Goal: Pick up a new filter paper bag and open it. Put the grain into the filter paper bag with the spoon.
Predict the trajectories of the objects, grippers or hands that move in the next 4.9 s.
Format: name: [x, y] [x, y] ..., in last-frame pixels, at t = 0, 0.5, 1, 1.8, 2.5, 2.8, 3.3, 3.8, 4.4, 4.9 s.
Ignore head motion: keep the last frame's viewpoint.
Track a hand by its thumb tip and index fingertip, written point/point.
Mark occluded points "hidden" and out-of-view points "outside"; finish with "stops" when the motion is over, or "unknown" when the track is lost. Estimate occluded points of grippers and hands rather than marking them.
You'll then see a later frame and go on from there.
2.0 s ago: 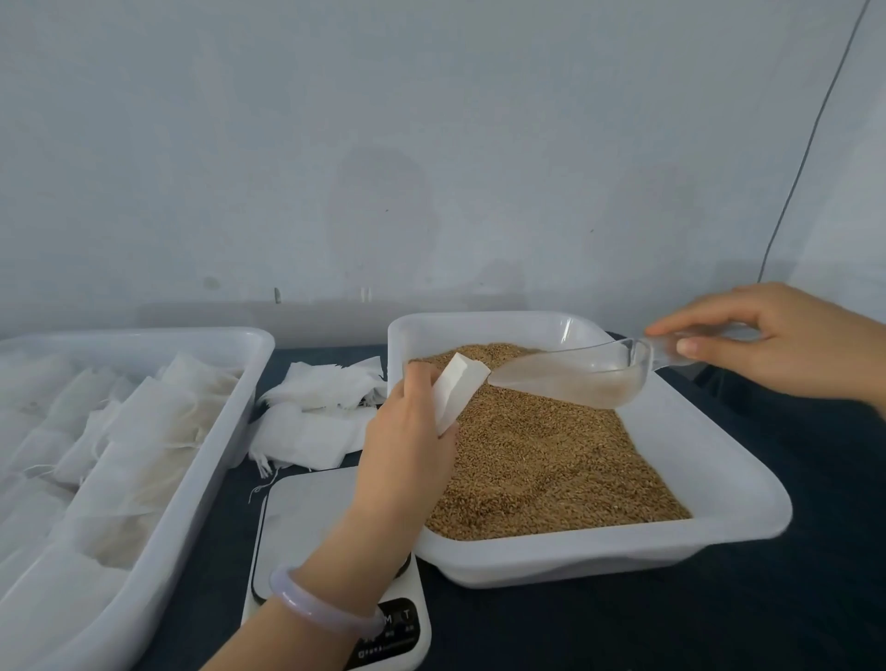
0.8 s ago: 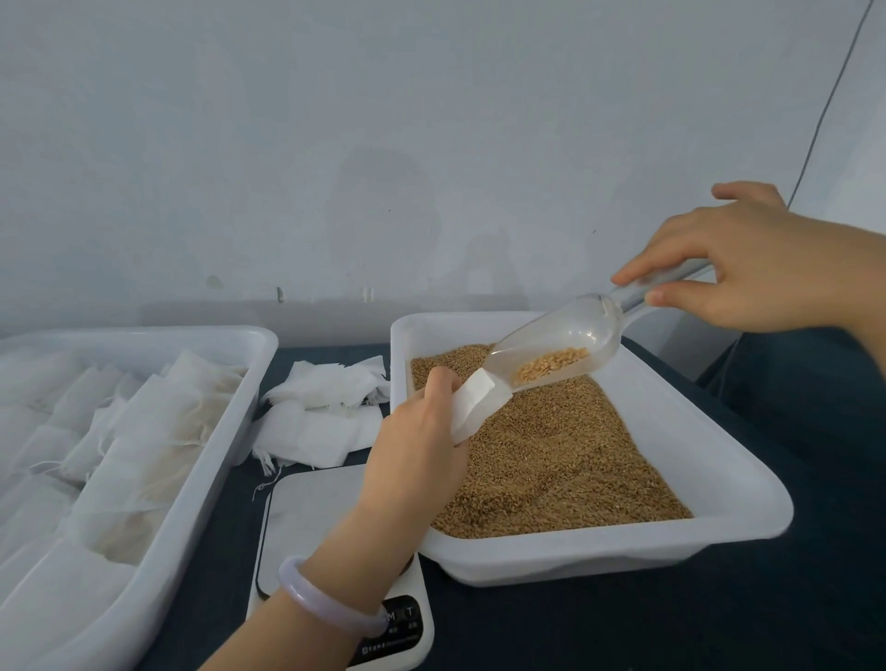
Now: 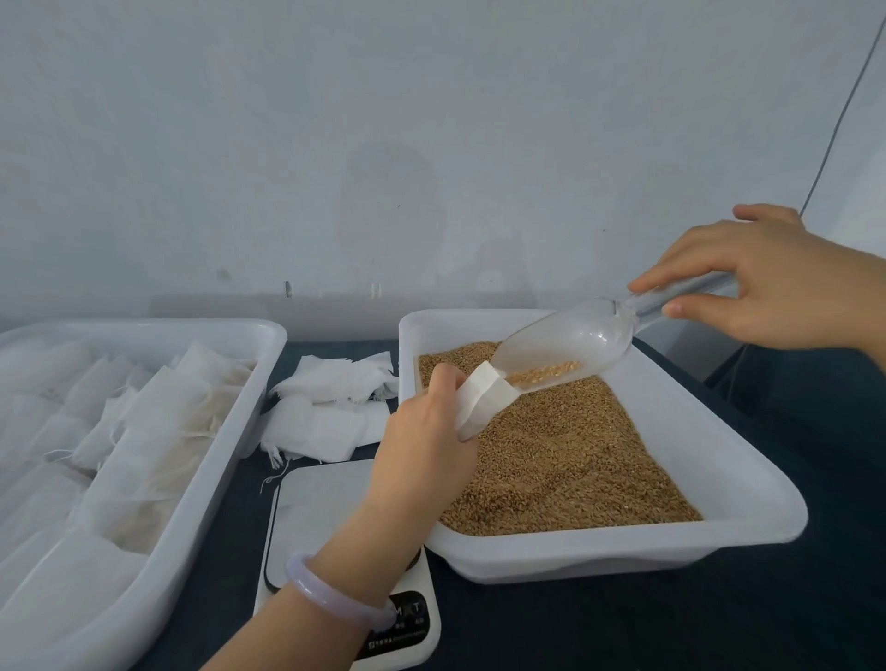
clear plastic scoop: [592, 336] [593, 335] [555, 429] [552, 446] [549, 470] stops
white filter paper bag: [479, 401] [479, 403] [431, 377] [326, 430] [339, 483] [336, 487] [339, 482] [338, 483] [341, 475] [304, 433]
left hand: [473, 416]/[464, 386] [466, 418]/[462, 383] [464, 411]/[441, 373] [320, 432]/[294, 456] [326, 488]/[325, 491] [326, 498]/[324, 499] [340, 476]/[345, 458] [339, 472]/[340, 455] [342, 487]/[333, 460] [288, 416]/[274, 425]
right hand: [652, 297]/[624, 285] [653, 308]/[623, 296] [596, 445]/[580, 429] [306, 422]/[317, 382] [333, 483]/[334, 471] [336, 489]/[335, 479] [344, 492]/[323, 426] [341, 490]/[322, 435] [345, 469]/[359, 461] [315, 446]/[321, 412]

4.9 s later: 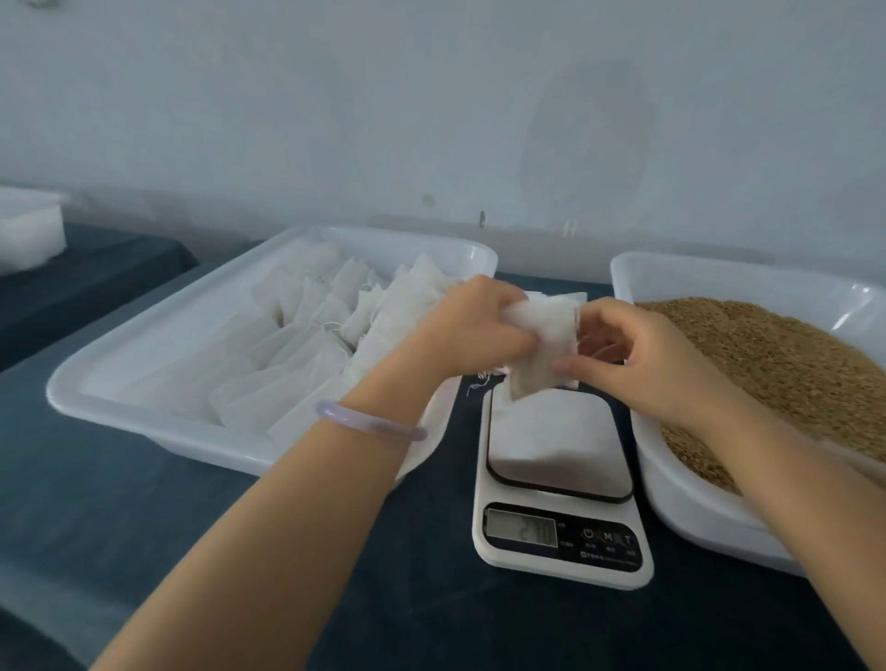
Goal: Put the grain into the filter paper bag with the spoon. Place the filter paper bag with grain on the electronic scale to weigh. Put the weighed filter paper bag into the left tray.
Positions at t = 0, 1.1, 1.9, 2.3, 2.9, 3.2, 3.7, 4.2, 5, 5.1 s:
white filter paper bag: [541, 346] [406, 301] hidden hidden hidden hidden hidden hidden hidden hidden
white filter paper bag: [539, 348] [539, 348] [539, 348] [556, 350] [650, 272] [659, 324] [620, 323] [619, 348] [627, 327] [623, 328]
left hand: [527, 327]/[515, 332] [375, 308]/[392, 284] [502, 348]/[502, 338] [494, 344]/[492, 338] [575, 259]/[607, 238] [607, 320]/[603, 295] [588, 342]/[571, 352] [585, 379]/[549, 361] [599, 397]/[606, 300] [570, 377]/[595, 310]
right hand: [554, 359]/[559, 329] [565, 347]/[558, 335] [582, 333]/[568, 323] [584, 332]/[571, 321] [598, 282]/[618, 256] [599, 298]/[612, 275] [607, 298]/[609, 302] [598, 324]/[592, 360] [589, 341]/[587, 360] [589, 337]/[578, 354]

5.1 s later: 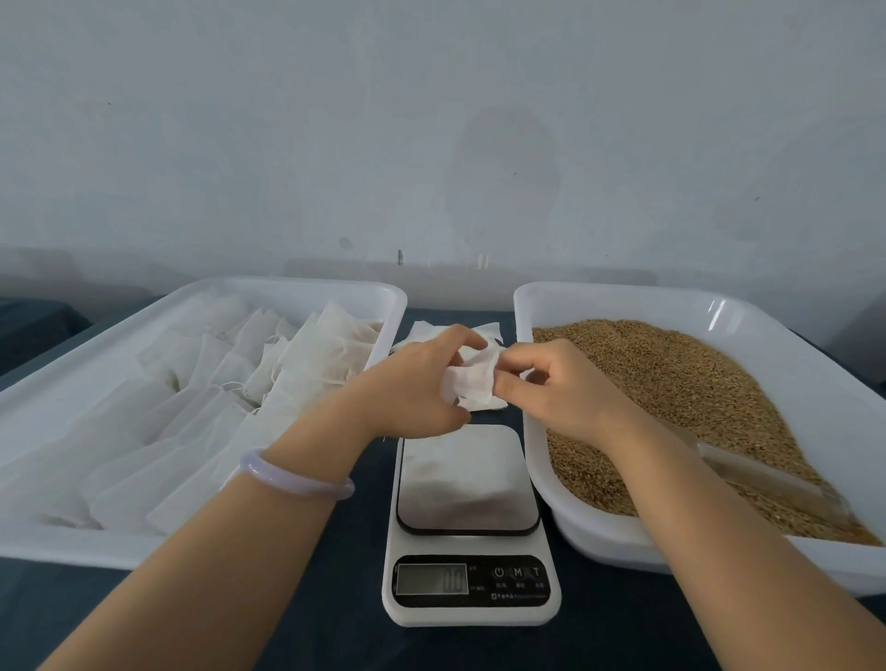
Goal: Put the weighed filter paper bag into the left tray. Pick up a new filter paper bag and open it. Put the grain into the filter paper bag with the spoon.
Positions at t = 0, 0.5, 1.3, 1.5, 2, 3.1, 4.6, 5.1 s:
clear plastic scoop: [699, 451] [699, 451] [699, 451] [699, 451] [699, 451] [639, 430] [697, 366] [769, 331]
white filter paper bag: [473, 379] [462, 380] [463, 394] [465, 410] [464, 409] [475, 380] [628, 376] [615, 372]
left hand: [471, 415]/[489, 347] [446, 435]/[483, 367] [480, 442]/[494, 401] [472, 466]/[492, 434] [458, 475]/[462, 452] [497, 433]/[484, 408] [652, 390]/[614, 355] [648, 398]/[603, 386]
right hand: [481, 376]/[473, 393] [486, 383]/[468, 380] [506, 359]/[467, 373] [484, 391]/[463, 378] [486, 417]/[465, 378] [691, 461]/[694, 434] [728, 371]/[722, 355] [836, 333]/[823, 303]

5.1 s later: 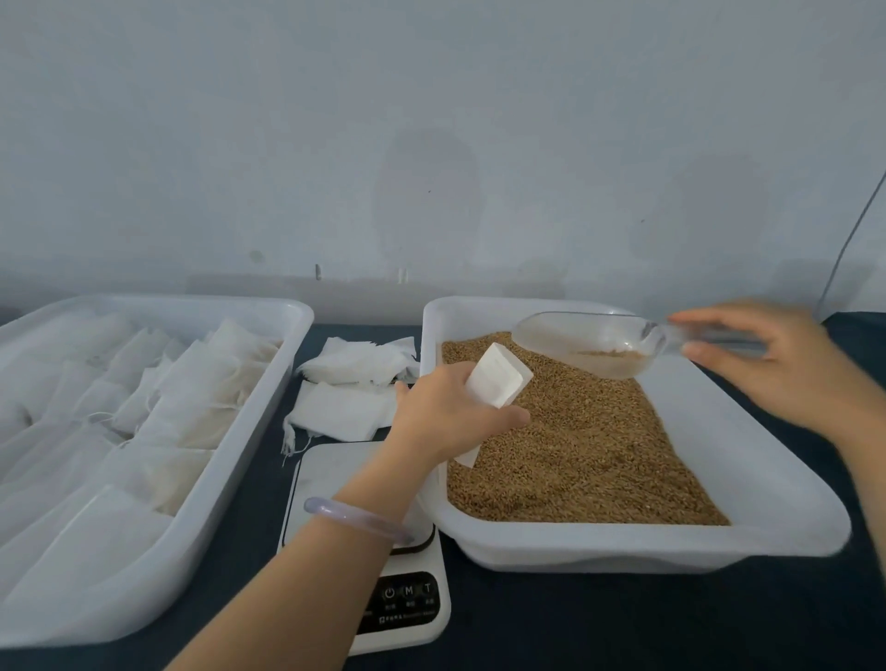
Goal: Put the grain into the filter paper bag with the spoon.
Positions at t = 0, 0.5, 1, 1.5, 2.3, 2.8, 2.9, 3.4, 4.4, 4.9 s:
clear plastic scoop: [616, 342] [596, 324] [610, 309] [569, 440] [589, 316] [589, 303] [605, 322] [551, 446] [592, 323] [585, 332]
left hand: [531, 407]/[493, 397] [521, 431]/[496, 412] [504, 415]/[488, 400] [497, 412]/[486, 397] [504, 419]/[494, 391] [512, 410]/[491, 390] [511, 405]/[488, 389] [502, 402]/[485, 388] [504, 408]/[488, 384] [504, 413]/[486, 394]
right hand: [676, 341]/[664, 315] [660, 280]/[633, 259] [663, 299]/[658, 276] [600, 427]/[590, 405] [648, 290]/[644, 265] [655, 276]/[646, 252] [660, 297]/[652, 275] [588, 432]/[576, 408] [654, 311]/[644, 286] [646, 309]/[634, 281]

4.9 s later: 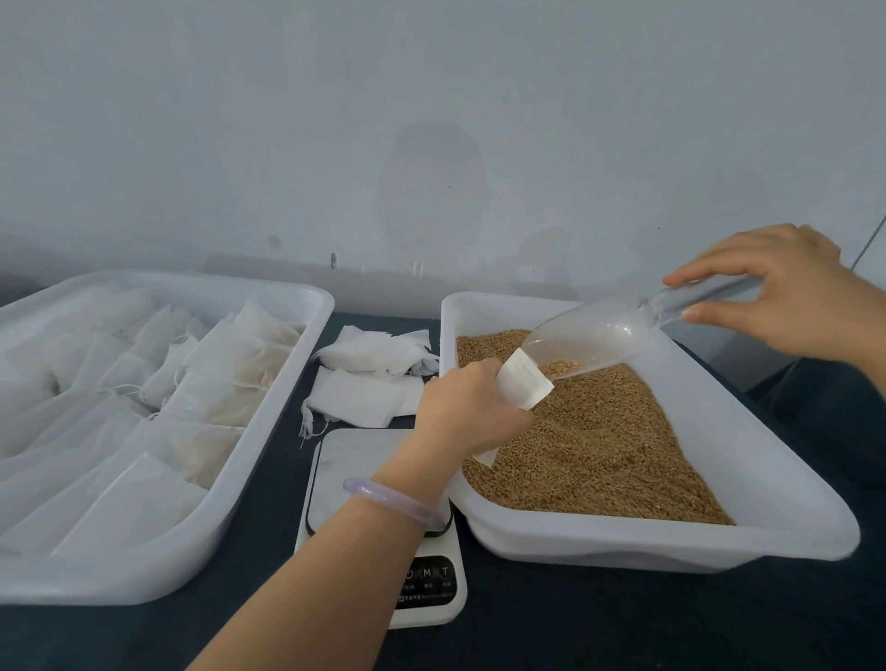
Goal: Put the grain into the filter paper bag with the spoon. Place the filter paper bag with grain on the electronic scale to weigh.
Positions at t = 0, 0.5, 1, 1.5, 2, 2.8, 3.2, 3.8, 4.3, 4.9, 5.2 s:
clear plastic scoop: [616, 331] [626, 357] [573, 458] stops
white filter paper bag: [519, 386] [514, 379] [512, 374] [431, 359] [376, 435] [375, 459] [377, 461] [373, 455] [373, 455] [375, 448] [371, 447]
left hand: [523, 406]/[505, 388] [527, 402]/[508, 384] [534, 403]/[522, 388] [466, 398]/[478, 378] [371, 447]/[366, 434] [364, 444]/[352, 454] [369, 460]/[362, 460] [389, 441]/[397, 381] [388, 448]/[397, 386] [375, 429]/[388, 398] [388, 426]/[385, 396]
right hand: [672, 313]/[663, 284] [668, 357]/[663, 339] [537, 423]/[521, 335] [429, 336]/[437, 338] [359, 428]/[396, 403] [380, 459]/[371, 461] [375, 452]/[374, 458] [375, 419]/[376, 391] [385, 417]/[377, 395] [366, 413]/[380, 410] [365, 426]/[377, 420]

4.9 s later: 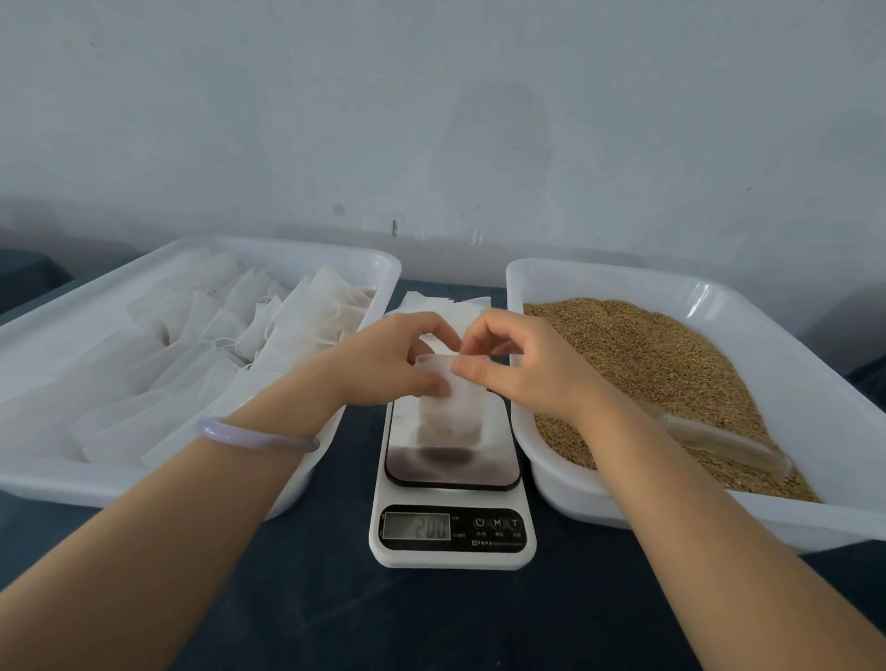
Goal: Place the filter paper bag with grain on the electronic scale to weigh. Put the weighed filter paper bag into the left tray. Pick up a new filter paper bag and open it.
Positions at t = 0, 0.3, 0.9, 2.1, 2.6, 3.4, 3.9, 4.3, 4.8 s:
clear plastic scoop: [664, 423] [664, 423] [664, 423] [622, 387] [661, 385] [753, 307] [732, 292] [736, 292] [673, 416]
white filter paper bag: [450, 403] [447, 401] [455, 348] [437, 335] [451, 319] [588, 353] [595, 363] [587, 352] [536, 326]
left hand: [448, 386]/[461, 357] [462, 383]/[460, 354] [458, 415]/[479, 389] [457, 400]/[469, 367] [484, 383]/[492, 344] [576, 381]/[580, 341] [577, 384]/[581, 337] [588, 383]/[578, 341] [562, 395]/[569, 348]
right hand: [443, 368]/[457, 366] [441, 381]/[453, 375] [487, 305]/[476, 319] [640, 412]/[624, 381] [703, 395]/[679, 378] [843, 269]/[780, 261] [808, 251]/[756, 225] [821, 256]/[784, 234] [603, 384]/[593, 313]

